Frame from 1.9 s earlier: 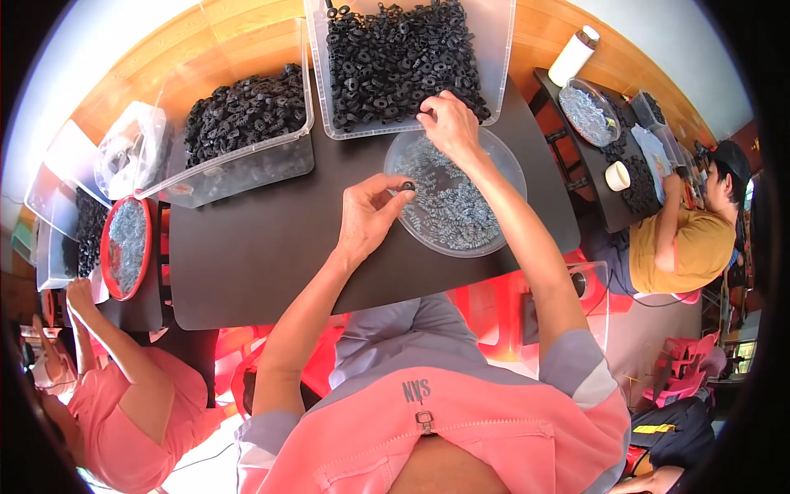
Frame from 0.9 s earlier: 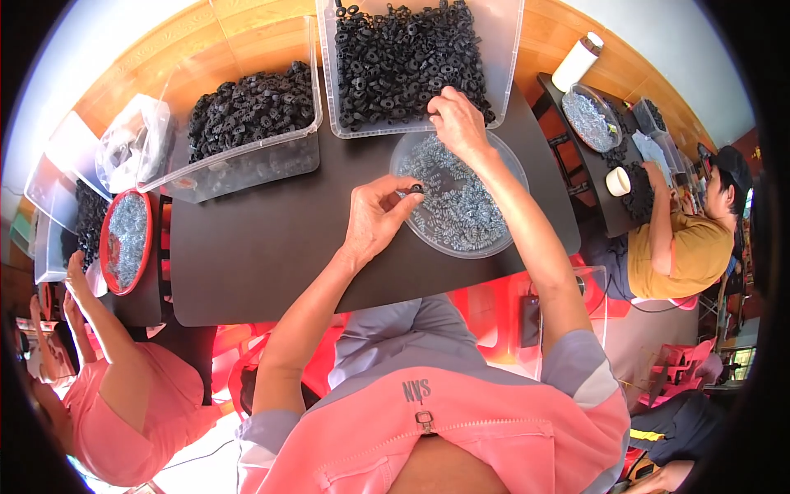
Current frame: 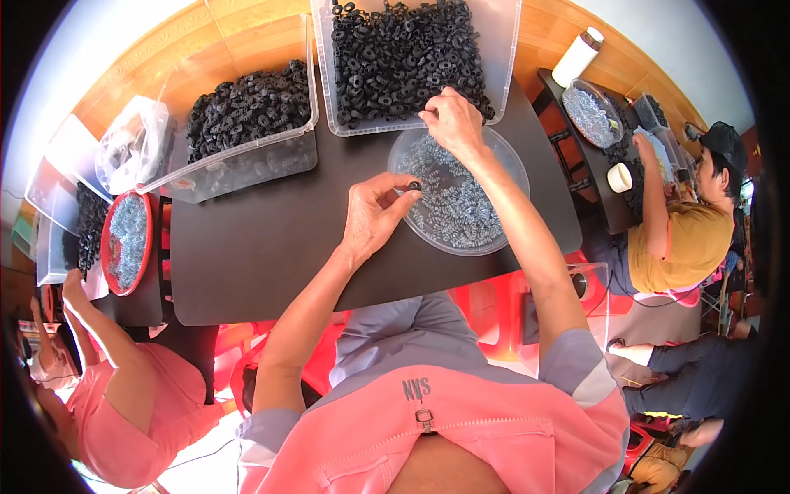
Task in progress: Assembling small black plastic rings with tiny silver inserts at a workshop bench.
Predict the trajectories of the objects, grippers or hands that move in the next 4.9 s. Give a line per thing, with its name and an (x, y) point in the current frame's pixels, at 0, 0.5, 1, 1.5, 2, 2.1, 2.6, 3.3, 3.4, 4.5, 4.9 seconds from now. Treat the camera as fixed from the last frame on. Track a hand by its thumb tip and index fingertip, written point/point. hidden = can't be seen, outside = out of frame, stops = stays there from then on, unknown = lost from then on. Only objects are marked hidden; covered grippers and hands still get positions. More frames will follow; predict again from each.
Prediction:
small black plastic ring: hidden hidden (429, 159) (426, 187) (425, 189) (426, 189) hidden hidden hidden hidden hidden
right hand: (424, 114)/(433, 115) (430, 114)/(433, 113) (435, 158)/(432, 158) (436, 187)/(438, 184) (432, 187)/(435, 186) (432, 186)/(435, 185) (432, 188)/(434, 185) (415, 204)/(419, 189) (415, 204)/(419, 189) (417, 206)/(427, 191) (414, 215)/(424, 170)

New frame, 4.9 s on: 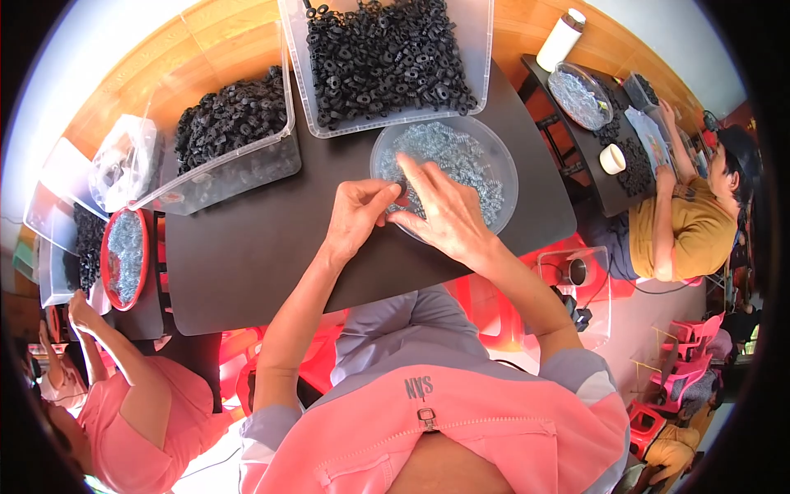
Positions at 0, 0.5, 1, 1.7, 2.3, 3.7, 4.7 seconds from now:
small black plastic ring: hidden hidden hidden (394, 245) (391, 249) (417, 183) (375, 216)
left hand: (397, 188)/(402, 198) (234, 97)/(207, 79) (349, 204)/(341, 184) (386, 244)/(384, 223) (387, 237)/(390, 240) (402, 176)/(413, 181) (372, 220)/(373, 213)
right hand: (403, 210)/(409, 164) (451, 191)/(455, 181) (421, 114)/(431, 110) (404, 250)/(408, 242) (446, 170)/(445, 167) (426, 172)/(423, 169) (414, 104)/(415, 99)

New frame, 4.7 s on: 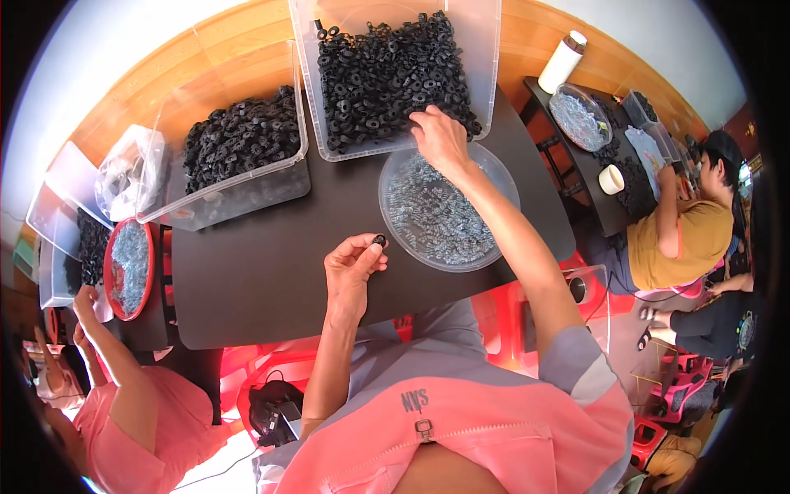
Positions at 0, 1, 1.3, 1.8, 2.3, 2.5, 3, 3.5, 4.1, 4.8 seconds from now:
small black plastic ring: (379, 241) (377, 243) (377, 242) (386, 244) (406, 253) stops
small black plastic ring: hidden hidden hidden (434, 200) (419, 246) (417, 247) (412, 250) (412, 255) hidden hidden
left hand: (376, 245)/(377, 238) (374, 246)/(376, 241) (372, 246)/(375, 239) (383, 247)/(386, 237) (402, 257)/(406, 247) (403, 257)/(406, 246) (402, 257)/(405, 246) (407, 261)/(410, 250) (406, 254)/(405, 248) (404, 254)/(405, 247)
right hand: (415, 129)/(416, 124) (417, 128)/(417, 127) (423, 131)/(416, 122) (439, 199)/(429, 190) (425, 247)/(420, 238) (422, 249)/(417, 241) (418, 250)/(413, 241) (421, 252)/(417, 244) (420, 261)/(415, 245) (411, 263)/(408, 240)

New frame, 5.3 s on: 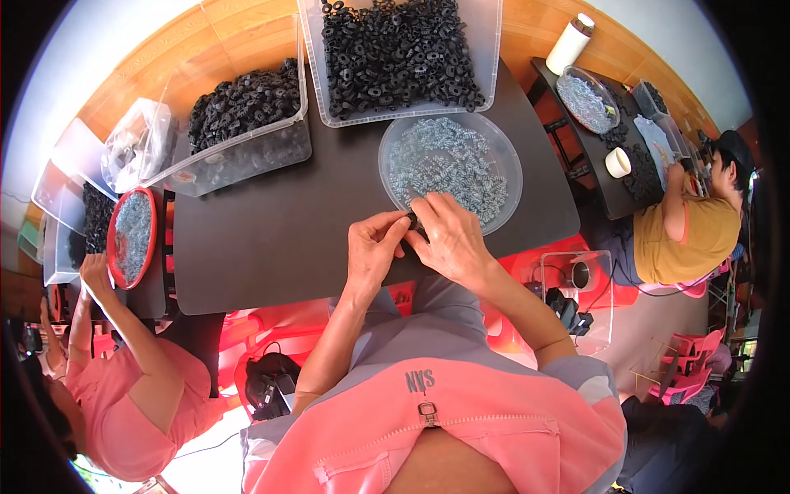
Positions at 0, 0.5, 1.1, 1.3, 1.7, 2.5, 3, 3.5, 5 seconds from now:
small black plastic ring: hidden hidden hidden hidden hidden (373, 150) (382, 202) (387, 214) (391, 221)
left hand: (407, 220)/(410, 215) (390, 211)/(395, 209) (330, 114)/(328, 94) (379, 111)/(381, 95) (406, 103)/(409, 86) (370, 151)/(380, 144) (377, 202)/(390, 192) (384, 210)/(392, 205) (387, 224)/(389, 216)
right hand: (414, 230)/(418, 210) (408, 233)/(415, 206) (467, 176)/(466, 175) (443, 157)/(444, 153) (449, 161)/(448, 154) (466, 152)/(459, 146) (451, 153)/(452, 152) (434, 193)/(434, 189) (421, 144)/(421, 136)

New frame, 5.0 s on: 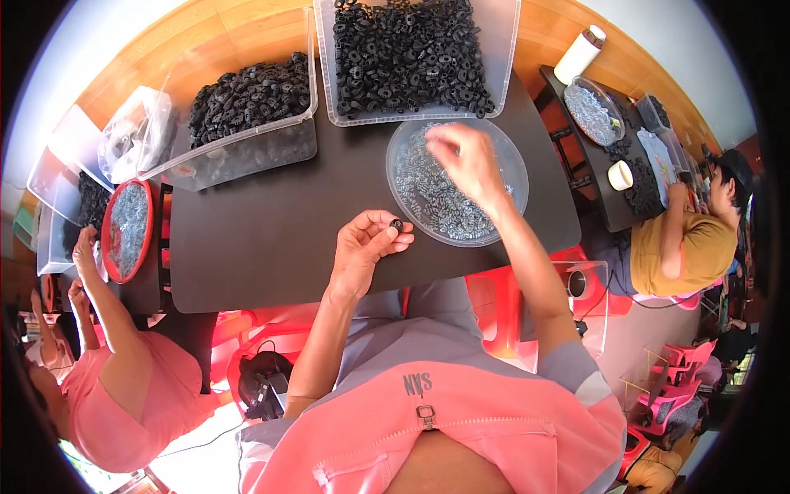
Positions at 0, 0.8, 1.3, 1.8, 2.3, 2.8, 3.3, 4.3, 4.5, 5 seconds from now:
small black plastic ring: (396, 225) (397, 230) (395, 219) (415, 213) (418, 218) (421, 217) (417, 213) (415, 218) (414, 214) (422, 220)
left hand: (392, 227)/(395, 220) (393, 231)/(396, 223) (393, 222)/(395, 215) (413, 218)/(418, 207) (418, 220)/(423, 212) (419, 222)/(423, 212) (415, 220)/(414, 213) (411, 219)/(415, 211) (410, 217)/(414, 210) (416, 220)/(423, 231)
right hand: (430, 148)/(430, 140) (426, 122)/(433, 108) (430, 140)/(425, 142) (427, 202)/(424, 203) (428, 211)/(426, 209) (434, 211)/(430, 207) (426, 225)/(424, 206) (420, 225)/(418, 202) (416, 225)/(419, 199) (426, 231)/(429, 206)

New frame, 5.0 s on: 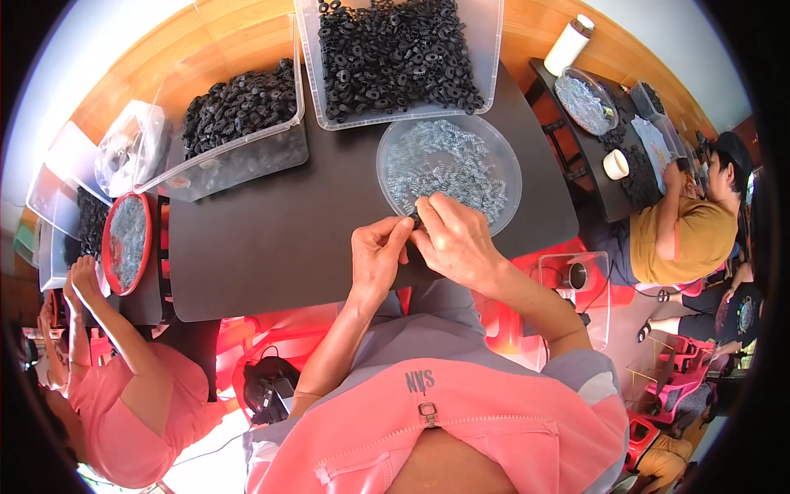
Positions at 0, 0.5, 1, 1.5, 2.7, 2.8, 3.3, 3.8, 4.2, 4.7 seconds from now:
small black plastic ring: hidden hidden hidden hidden (397, 199) (399, 200) (403, 213) (388, 223) (387, 225) (395, 213)
left hand: (408, 220)/(417, 231) (266, 127)/(270, 126) (370, 111)/(373, 99) (391, 104)/(396, 100) (398, 207)/(398, 186) (400, 208)/(399, 188) (403, 220)/(404, 207) (390, 229)/(388, 218) (388, 230)/(386, 219) (395, 218)/(395, 204)
right hand: (419, 230)/(420, 205) (444, 209)/(451, 184) (465, 158)/(465, 151) (463, 153)/(462, 150) (419, 194)/(419, 189) (418, 196)/(417, 190) (413, 214)/(415, 207) (416, 102)/(418, 98) (421, 100)/(419, 93) (424, 181)/(415, 177)

